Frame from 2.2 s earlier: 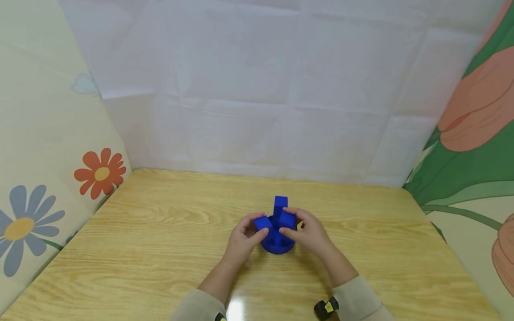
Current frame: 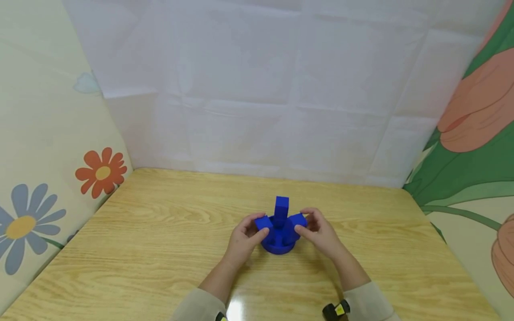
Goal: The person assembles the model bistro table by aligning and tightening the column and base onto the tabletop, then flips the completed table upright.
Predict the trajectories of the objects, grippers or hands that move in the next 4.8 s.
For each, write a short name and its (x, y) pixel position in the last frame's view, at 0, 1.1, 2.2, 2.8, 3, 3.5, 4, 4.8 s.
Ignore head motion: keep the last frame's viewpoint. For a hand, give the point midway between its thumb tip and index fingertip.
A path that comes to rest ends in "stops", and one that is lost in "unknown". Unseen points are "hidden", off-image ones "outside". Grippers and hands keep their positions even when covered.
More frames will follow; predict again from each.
right hand: (281, 218) (279, 222) (277, 229) (268, 221) (270, 220) (268, 217) (274, 216) (279, 217)

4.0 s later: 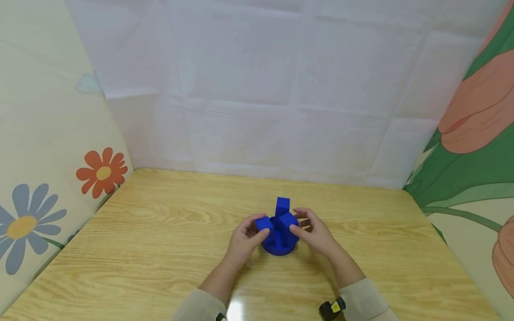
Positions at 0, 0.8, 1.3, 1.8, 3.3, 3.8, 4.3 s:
blue square table leg: (288, 224) (291, 224) (296, 226) (296, 231) (296, 233) (295, 234) (301, 230)
blue round tabletop with attached legs: (279, 240) (279, 240) (279, 240) (279, 240) (279, 240) (279, 240) (273, 228)
right hand: (275, 217) (280, 218) (279, 219) (286, 224) (276, 228) (274, 234) (283, 227)

